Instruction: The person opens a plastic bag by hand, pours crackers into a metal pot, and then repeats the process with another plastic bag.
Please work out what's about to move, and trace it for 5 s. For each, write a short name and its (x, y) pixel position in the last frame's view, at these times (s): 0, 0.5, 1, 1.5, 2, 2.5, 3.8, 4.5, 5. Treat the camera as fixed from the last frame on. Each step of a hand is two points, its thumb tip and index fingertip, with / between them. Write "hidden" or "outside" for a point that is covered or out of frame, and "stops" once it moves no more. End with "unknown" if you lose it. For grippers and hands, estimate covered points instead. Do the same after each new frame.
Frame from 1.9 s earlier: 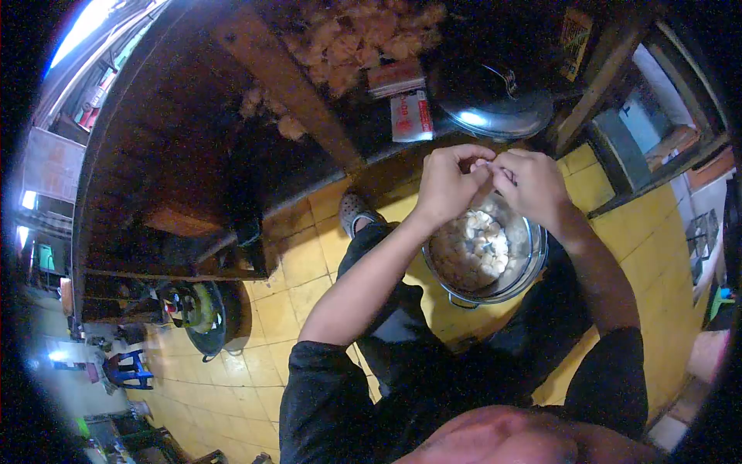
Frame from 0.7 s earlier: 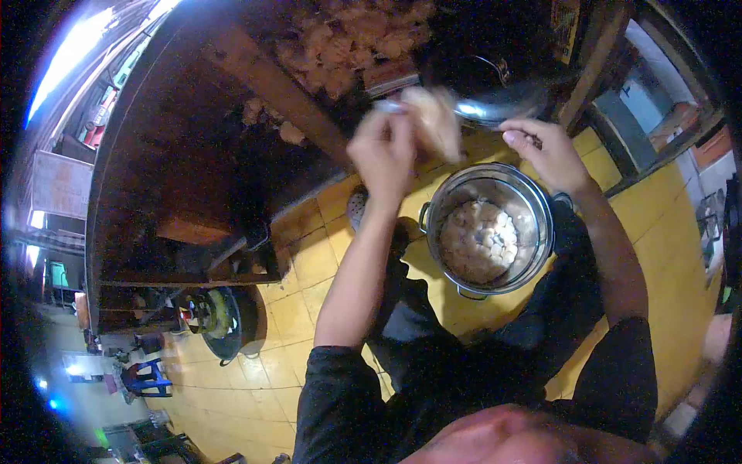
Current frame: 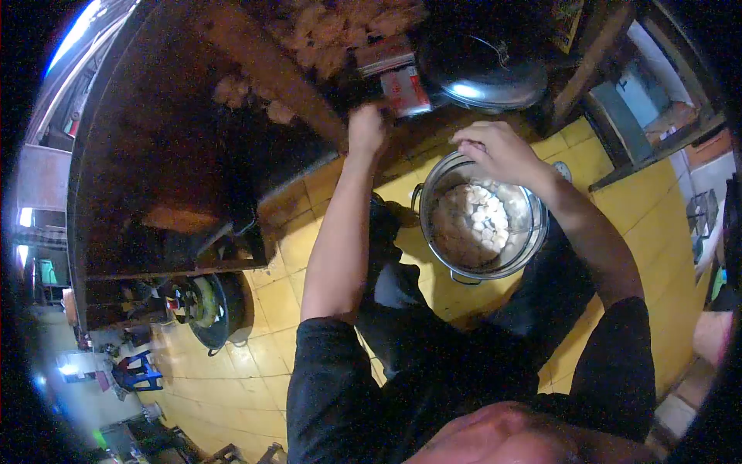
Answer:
clear plastic bag: hidden hidden hidden (424, 112) (434, 107) (437, 103) (462, 118) (428, 176) (413, 187)
red and white pack of plastic bags: (405, 92) (408, 101) (403, 95) (406, 93) (421, 92) (426, 90) (394, 96) stops
left hand: (389, 114)/(396, 101) (410, 106)/(412, 99) (409, 111)/(412, 103) (412, 108)/(411, 99) (419, 104)/(420, 94) (427, 102)/(422, 89) (459, 123)/(451, 108) (420, 161)/(418, 149) (399, 169)/(406, 161)
right hand: (463, 147)/(461, 138) (429, 118)/(427, 108) (430, 107)/(427, 100) (434, 108)/(433, 105) (449, 101)/(453, 99) (440, 112)/(444, 85) (472, 113)/(475, 111) (450, 204)/(446, 210) (475, 239)/(475, 233)

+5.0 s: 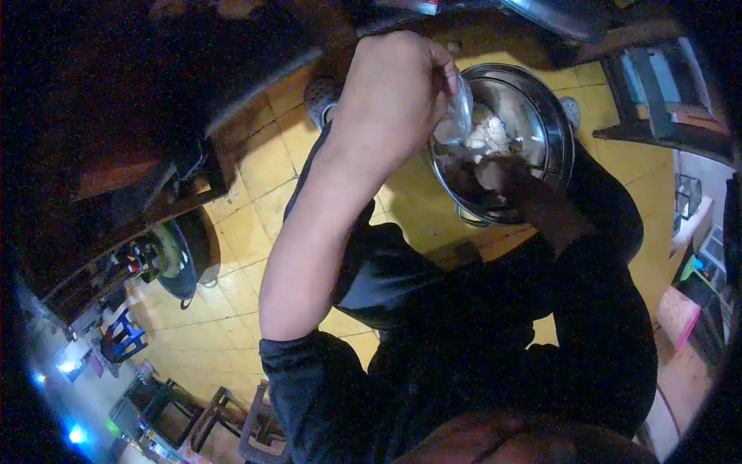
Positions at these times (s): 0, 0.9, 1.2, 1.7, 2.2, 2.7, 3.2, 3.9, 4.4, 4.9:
clear plastic bag: (454, 114) (517, 93) (544, 121) (530, 124) (522, 117) (548, 108) (525, 106) (520, 111) (507, 134) (471, 116)
handful of white crackers: hidden (588, 104) (587, 97) (578, 97) (574, 93) (567, 86) (550, 90) (528, 88) hidden hidden
left hand: (434, 83)/(448, 73) (508, 68)/(515, 55) (554, 80)/(560, 75) (572, 63)/(566, 80) (559, 75)/(562, 70) (573, 121)/(571, 71) (544, 98)/(541, 52) (534, 88)/(539, 65) (532, 91)/(538, 79) (450, 106)/(466, 101)
right hand: (474, 164)/(473, 156) (594, 103)/(570, 71) (595, 86)/(571, 60) (567, 87)/(558, 72) (563, 93)/(565, 74) (566, 64)/(555, 57) (549, 84)/(537, 74) (547, 99)/(532, 60) (525, 93)/(533, 72) (499, 148)/(497, 126)

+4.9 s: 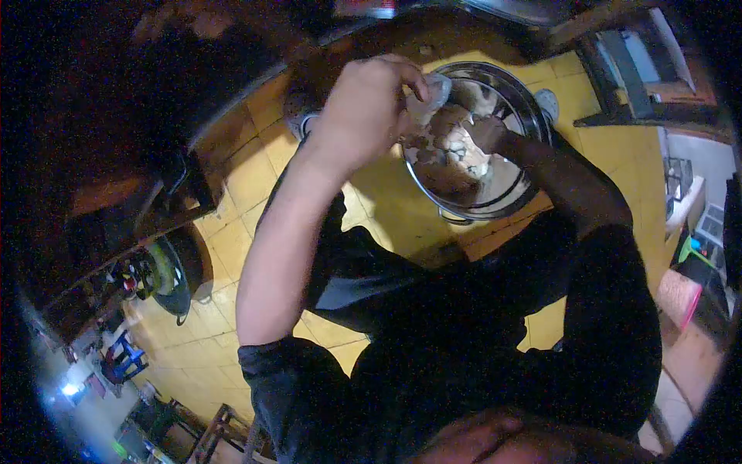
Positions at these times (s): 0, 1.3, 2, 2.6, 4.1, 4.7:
clear plastic bag: (427, 104) (439, 97) (482, 113) (486, 101) (507, 82) (525, 123)
handful of white crackers: hidden (483, 144) (501, 71) (508, 64) hidden hidden
left hand: (405, 98)/(420, 90) (428, 67)/(436, 52) (506, 88)/(493, 64) (498, 69)/(496, 52) (491, 49)/(498, 25) (558, 88)/(551, 98)
right hand: (477, 145)/(474, 122) (479, 148)/(468, 147) (505, 92)/(486, 72) (515, 79)/(508, 51) (522, 67)/(507, 51) (546, 19)/(532, 32)

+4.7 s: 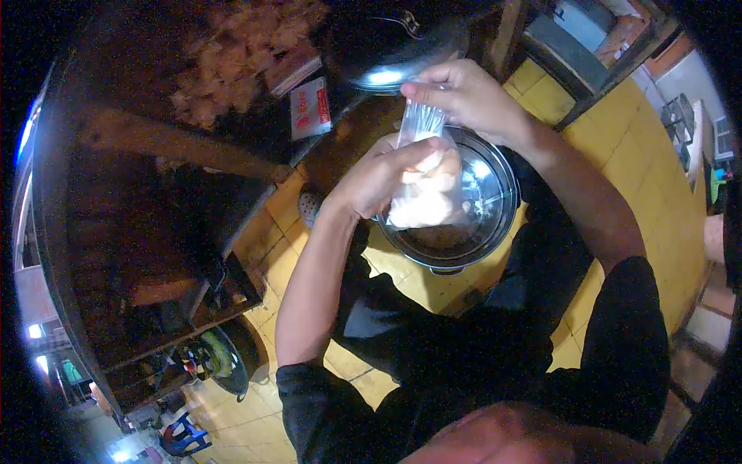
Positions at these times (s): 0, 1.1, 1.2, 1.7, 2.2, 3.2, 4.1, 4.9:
clear plastic bag: (425, 180) (436, 166) (438, 163) (383, 105) (334, 90) (430, 168) (410, 138) (431, 168)
left hand: (437, 138)/(449, 144) (443, 137)/(451, 141) (442, 132)/(449, 142) (411, 123)/(445, 120) (392, 86)/(404, 107) (402, 133)/(393, 140) (410, 124)/(396, 115) (407, 129)/(404, 112)
right hand: (403, 88)/(406, 102) (422, 66)/(415, 103) (427, 58)/(424, 96) (411, 167)/(407, 149) (434, 51)/(425, 90) (412, 132)/(414, 124) (406, 109)/(399, 101) (417, 118)/(413, 112)

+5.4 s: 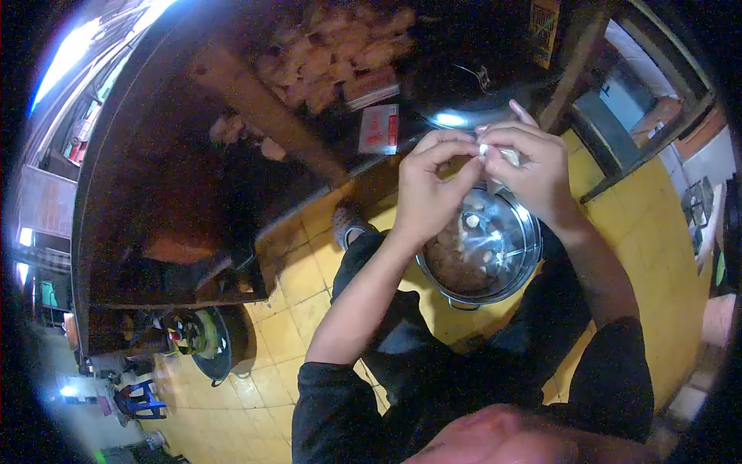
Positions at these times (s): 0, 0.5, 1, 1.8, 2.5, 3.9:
clear plastic bag: (499, 172) (486, 189) (482, 208) (469, 195) (479, 199) (222, 152)
left hand: (477, 160)/(476, 146) (479, 178)/(475, 161) (483, 192)/(475, 177) (467, 166)/(469, 150) (488, 174)/(483, 165) (380, 154)/(378, 132)
right hand: (490, 147)/(490, 138) (486, 165)/(484, 152) (490, 184)/(485, 174) (480, 166)/(484, 163) (499, 152)/(494, 159) (406, 148)/(402, 135)

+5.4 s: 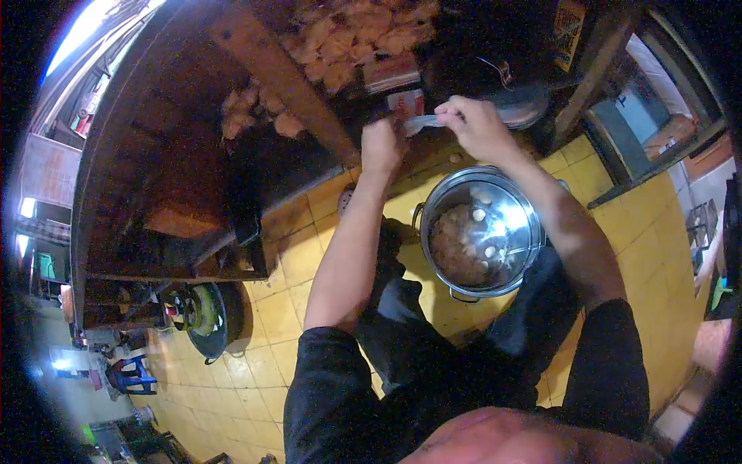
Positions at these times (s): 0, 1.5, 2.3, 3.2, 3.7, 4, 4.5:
clear plastic bag: (421, 122) (445, 166) (408, 188) (472, 194) (476, 195) (476, 198) (474, 202)
left hand: (404, 130)/(404, 117) (430, 164)/(432, 147) (387, 174)/(394, 167) (478, 170)/(482, 157) (493, 161)/(495, 144) (484, 147)/(488, 149) (479, 156)/(486, 152)
right hand: (440, 112)/(444, 114) (465, 184)/(474, 194) (479, 269)/(481, 254) (503, 147)/(491, 137) (498, 157)/(488, 134) (495, 162)/(484, 145) (494, 171)/(482, 158)

